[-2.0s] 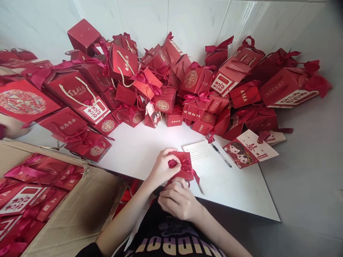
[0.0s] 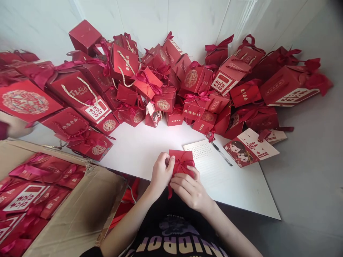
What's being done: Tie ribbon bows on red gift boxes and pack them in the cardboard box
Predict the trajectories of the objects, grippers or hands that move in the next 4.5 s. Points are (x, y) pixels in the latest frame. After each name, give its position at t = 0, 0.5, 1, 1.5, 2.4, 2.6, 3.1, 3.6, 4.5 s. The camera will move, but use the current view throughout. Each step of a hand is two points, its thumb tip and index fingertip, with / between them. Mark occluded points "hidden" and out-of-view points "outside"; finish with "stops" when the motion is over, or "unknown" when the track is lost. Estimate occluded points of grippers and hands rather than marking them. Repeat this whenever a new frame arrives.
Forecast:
red gift box with ribbon bow: (181, 165) (182, 167) (185, 164) (201, 170) (199, 174) (199, 174) (200, 152) (200, 155) (199, 162)
left hand: (173, 156)/(169, 164) (173, 156)/(169, 165) (184, 167)/(181, 171) (213, 197)/(210, 202) (212, 205)/(207, 211) (211, 217)/(206, 213) (171, 161)/(176, 150) (146, 152)/(159, 133) (186, 167)/(186, 178)
right hand: (178, 185)/(170, 186) (181, 204)/(179, 200) (186, 176)/(197, 148) (199, 189)/(236, 153) (198, 191)/(237, 156) (197, 190)/(234, 155) (205, 153)/(193, 151) (199, 169)/(220, 149) (196, 175)/(214, 155)

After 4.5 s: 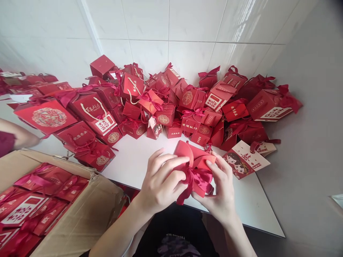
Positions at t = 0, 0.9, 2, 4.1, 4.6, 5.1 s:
red gift box with ribbon bow: (194, 168) (191, 168) (192, 177) hidden hidden hidden
left hand: (182, 173)/(183, 182) (181, 175)/(182, 180) (189, 194)/(193, 202) unknown
right hand: (192, 182)/(206, 161) (191, 182)/(205, 162) (194, 192)/(213, 169) unknown

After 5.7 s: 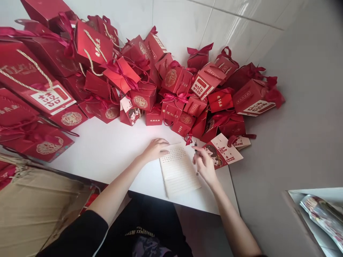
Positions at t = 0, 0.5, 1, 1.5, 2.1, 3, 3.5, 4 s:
red gift box with ribbon bow: (44, 143) (44, 143) (44, 143) (44, 143) (44, 143) (40, 147) (127, 160) (146, 164)
black and clear pen: (197, 158) (201, 156) (198, 151) (198, 151) (198, 159) (194, 158) (192, 157) (191, 161)
left hand: (169, 153)/(170, 147) (163, 148)/(171, 150) (163, 148)/(171, 150) (163, 148)/(171, 150) (164, 150)/(171, 151) (48, 147)/outside (112, 170)/(119, 140) (126, 155)/(129, 168)
right hand: (197, 155)/(191, 148) (188, 145)/(188, 148) (182, 149)/(187, 156) (183, 150)/(188, 156) (191, 149)/(189, 148) unknown

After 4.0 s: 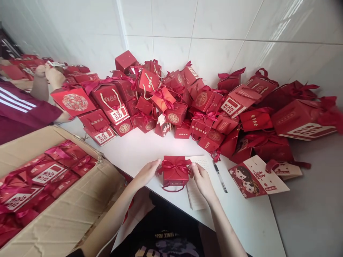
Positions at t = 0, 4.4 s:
left hand: (161, 159)/(162, 172) (148, 152)/(150, 157)

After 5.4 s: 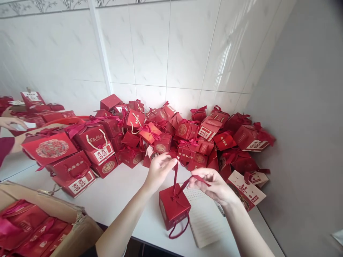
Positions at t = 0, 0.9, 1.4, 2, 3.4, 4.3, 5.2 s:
red gift box with ribbon bow: (175, 206) (175, 205) (174, 214) (174, 215) (176, 218) (175, 218) (176, 221)
left hand: (176, 158)/(176, 161) (163, 162)/(163, 158) (170, 205)/(159, 206) (164, 207)/(154, 216) (164, 213)/(157, 218) (162, 217)/(151, 222) (167, 210)/(165, 216)
right hand: (201, 183)/(195, 178) (200, 196)/(202, 212) (186, 205)/(195, 214) (186, 221)/(193, 231) (189, 214)/(194, 223) (189, 214)/(195, 225) (178, 210)/(174, 208)

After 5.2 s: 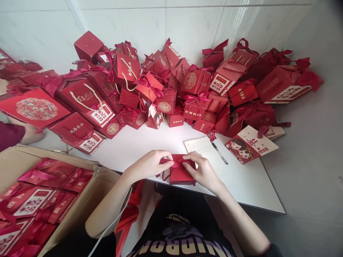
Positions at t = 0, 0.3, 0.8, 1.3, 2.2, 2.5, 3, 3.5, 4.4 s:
left hand: (172, 162)/(171, 166) (175, 161)/(178, 167) (184, 155)/(187, 158) (179, 165)/(181, 168) (180, 158)/(184, 166) (180, 158)/(185, 165) (177, 158)/(186, 155) (178, 159)/(186, 156) (173, 174)/(175, 178)
right hand: (183, 162)/(180, 161) (184, 160)/(178, 161) (182, 162)/(181, 165) (184, 161)/(188, 160) (188, 166)/(187, 165) (188, 165)/(185, 165) (189, 165)/(186, 164) (194, 163)/(187, 165) (200, 169)/(204, 179)

